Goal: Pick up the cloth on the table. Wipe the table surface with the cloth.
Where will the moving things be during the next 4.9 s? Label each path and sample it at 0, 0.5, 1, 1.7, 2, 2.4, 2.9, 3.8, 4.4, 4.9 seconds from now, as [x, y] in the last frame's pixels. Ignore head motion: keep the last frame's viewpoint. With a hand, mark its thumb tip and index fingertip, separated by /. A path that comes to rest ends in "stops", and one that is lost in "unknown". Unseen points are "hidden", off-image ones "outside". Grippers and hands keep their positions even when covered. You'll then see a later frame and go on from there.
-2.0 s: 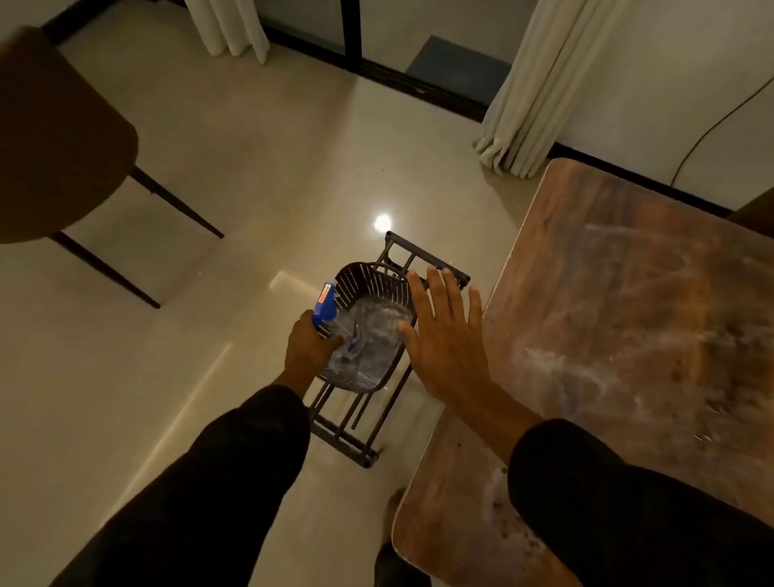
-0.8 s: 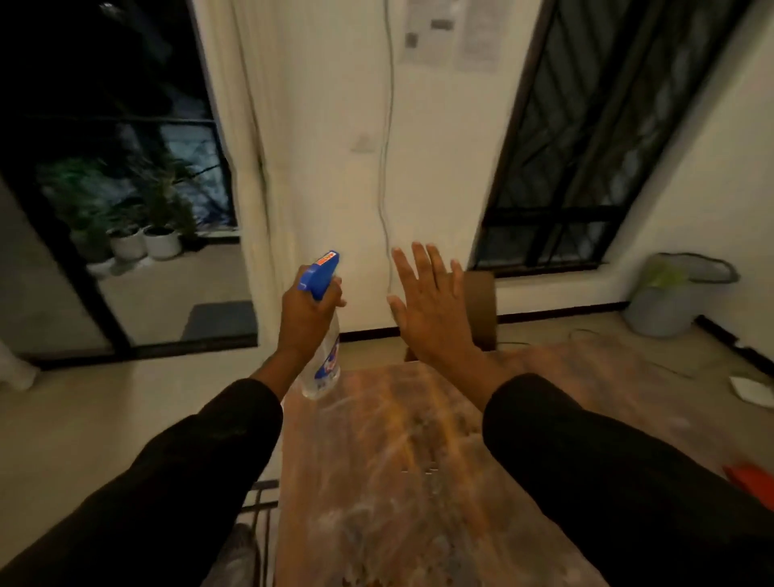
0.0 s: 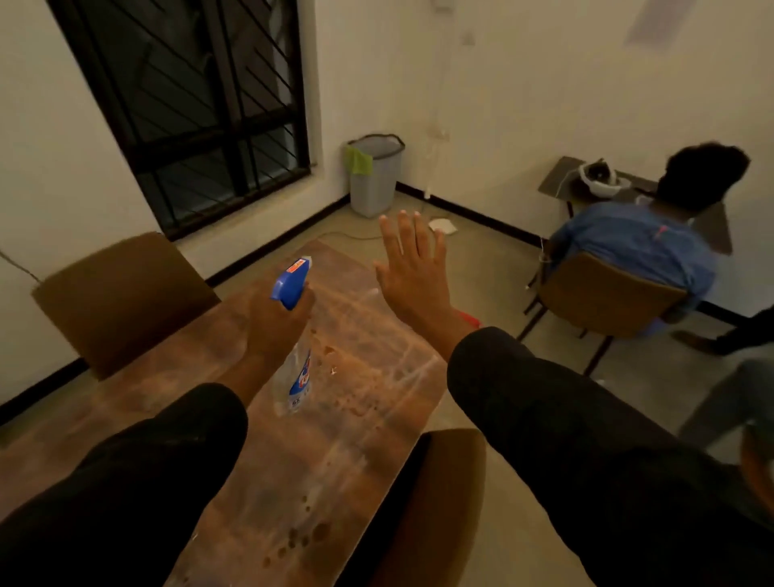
clear spray bottle with blue trigger head: [294, 333] [380, 317] [379, 313] [248, 319] [28, 443] outside outside outside outside outside
red cloth: [467, 320] [467, 320] [441, 317] [316, 261] [150, 291] outside outside outside outside outside
left hand: [308, 294]/[302, 305] [392, 296]/[387, 302] [391, 296]/[386, 302] [257, 284]/[251, 287] [37, 386]/[33, 399] outside outside outside outside outside
right hand: [377, 266]/[387, 223] [432, 321]/[443, 296] [428, 328]/[435, 305] [303, 275]/[314, 252] [165, 302]/[168, 285] outside outside outside outside outside

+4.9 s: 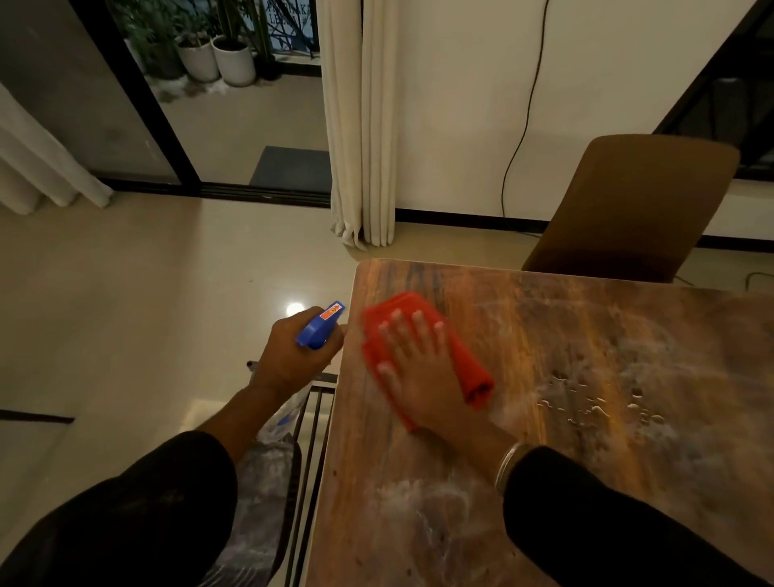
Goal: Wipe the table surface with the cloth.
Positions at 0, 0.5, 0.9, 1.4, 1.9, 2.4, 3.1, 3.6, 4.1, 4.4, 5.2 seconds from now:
clear spray bottle with blue trigger head: [302, 363] [281, 355] [304, 336] [325, 333] [338, 315] [384, 278] [354, 297] [342, 299] [517, 281] [577, 288] [624, 269]
red cloth: [423, 356] [397, 299] [494, 294] [400, 304] [457, 320] [555, 333] [582, 408] [442, 400] [480, 420] [708, 429] [587, 313]
left hand: [342, 329]/[331, 334] [318, 327]/[308, 331] [342, 315]/[332, 315] [359, 318]/[354, 316] [372, 292]/[366, 288] [417, 253]/[409, 248] [392, 271]/[379, 266] [376, 286]/[363, 280] [563, 255]/[551, 251] [616, 264]/[616, 257] [659, 250]/[662, 241]
right hand: [383, 361]/[386, 323] [360, 297]/[367, 266] [468, 289]/[474, 261] [368, 305]/[372, 274] [414, 320]/[426, 287] [512, 323]/[535, 295] [529, 389]/[552, 365] [402, 410]/[410, 367] [438, 437]/[442, 390] [667, 417]/[680, 382] [552, 321]/[539, 299]

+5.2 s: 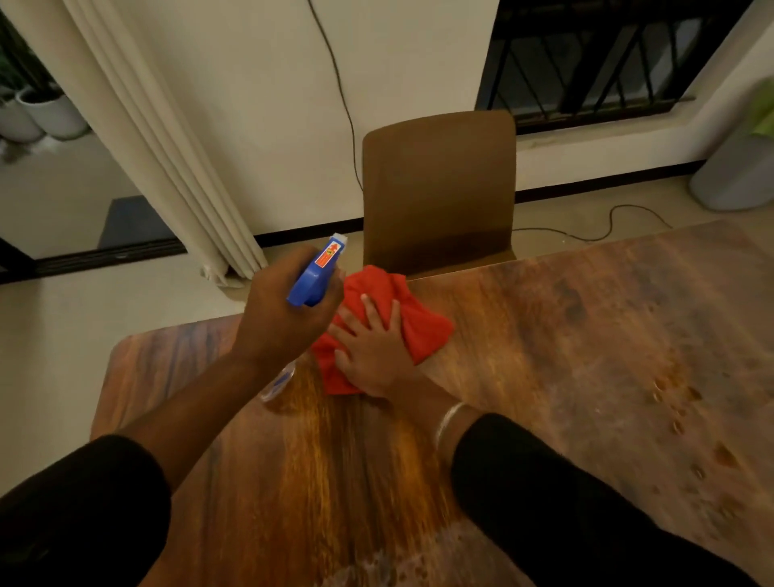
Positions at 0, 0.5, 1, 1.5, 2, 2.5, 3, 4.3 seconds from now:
clear spray bottle with blue trigger head: [302, 309] [320, 321] [254, 373] [301, 432] [562, 398] [676, 321] [676, 315] [599, 238]
red cloth: [379, 328] [492, 350] [461, 470] [495, 430] [736, 428] [703, 395] outside [620, 304]
left hand: [340, 274]/[335, 265] [361, 286]/[353, 277] [306, 319]/[290, 325] [363, 390]/[350, 381] [630, 361]/[608, 344] [719, 301]/[742, 292] [721, 299]/[718, 299] [647, 189]/[625, 194]
right hand: [336, 351]/[331, 325] [446, 363]/[451, 322] [396, 484]/[411, 427] [460, 436]/[464, 391] [696, 418]/[707, 381] [671, 409]/[651, 370] outside [606, 319]/[588, 286]

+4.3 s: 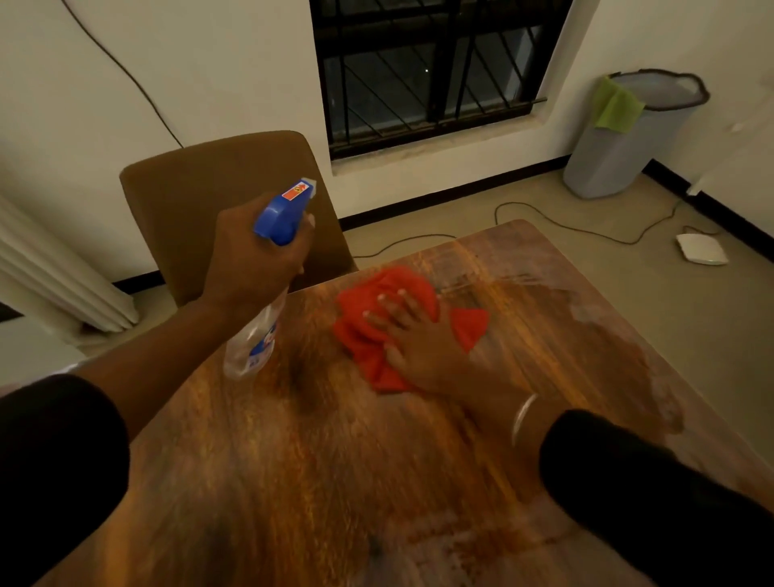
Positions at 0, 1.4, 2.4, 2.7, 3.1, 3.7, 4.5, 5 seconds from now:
clear spray bottle with blue trigger head: [271, 276] [364, 263] [366, 265] [366, 268] [345, 304] [296, 351] [188, 458] outside
red cloth: [400, 326] [407, 285] [534, 253] [545, 267] [584, 351] [594, 359] [443, 424] outside
left hand: [307, 216]/[297, 222] [408, 235]/[397, 226] [407, 235]/[401, 229] [407, 240]/[401, 232] [380, 289]/[381, 268] [351, 318]/[341, 306] [246, 421]/[252, 384] [116, 546]/[97, 538]
right hand: [385, 344]/[369, 310] [368, 303]/[358, 278] [493, 257]/[508, 226] [512, 270]/[519, 242] [528, 352]/[535, 314] [541, 374]/[561, 326] [405, 443]/[406, 397] outside

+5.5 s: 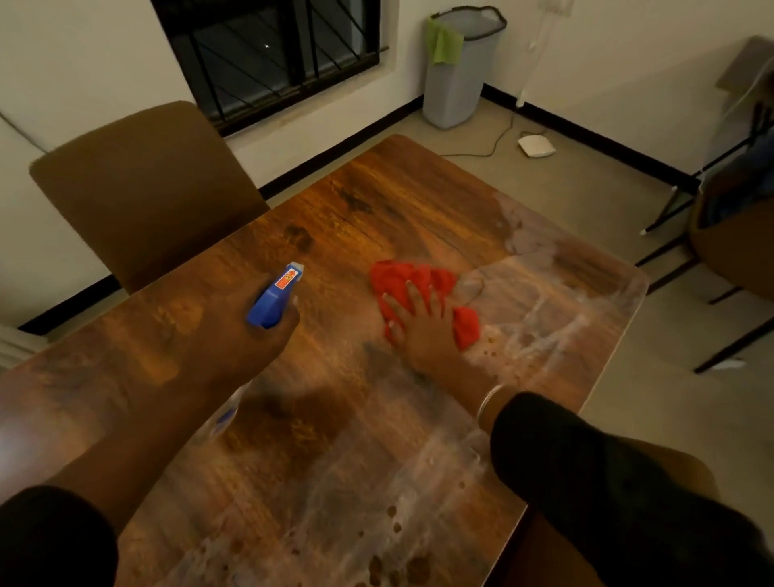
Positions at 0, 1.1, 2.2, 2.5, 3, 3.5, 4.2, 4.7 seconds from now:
clear spray bottle with blue trigger head: [258, 341] [477, 341] [464, 292] [469, 271] [463, 225] [456, 213] [442, 202] [471, 204]
red cloth: [422, 301] [672, 332] [590, 313] [527, 300] [483, 305] [545, 219] [498, 184] [623, 262]
left hand: [293, 306]/[289, 303] [516, 310]/[519, 313] [502, 267]/[497, 267] [504, 252]/[498, 249] [492, 205]/[483, 206] [483, 194]/[479, 192] [464, 193]/[466, 184] [498, 184]/[492, 182]
right hand: [392, 325]/[388, 297] [660, 345]/[661, 320] [557, 333]/[545, 308] [514, 333]/[495, 308] [469, 342]/[451, 318] [516, 224]/[519, 206] [474, 192]/[473, 175] [605, 278]/[597, 259]

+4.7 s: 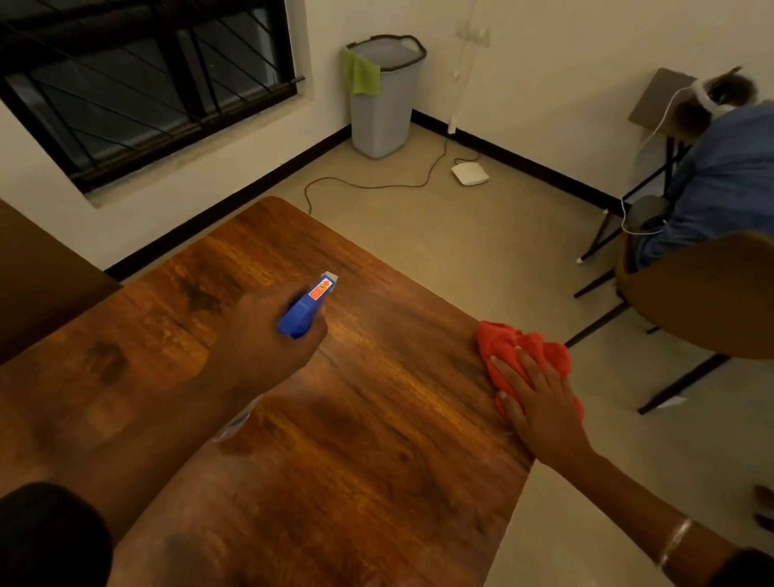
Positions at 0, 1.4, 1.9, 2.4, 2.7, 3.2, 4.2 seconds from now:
clear spray bottle with blue trigger head: [283, 351] [348, 390] [297, 459] outside outside outside outside
red cloth: [527, 368] [456, 486] [486, 441] [290, 528] [214, 532] outside outside
left hand: [326, 314]/[315, 314] [401, 346]/[386, 351] [355, 406]/[334, 421] [152, 506]/[97, 563] outside outside outside
right hand: [505, 392]/[499, 358] [433, 545]/[412, 498] [447, 477]/[437, 432] outside/[234, 562] outside outside outside

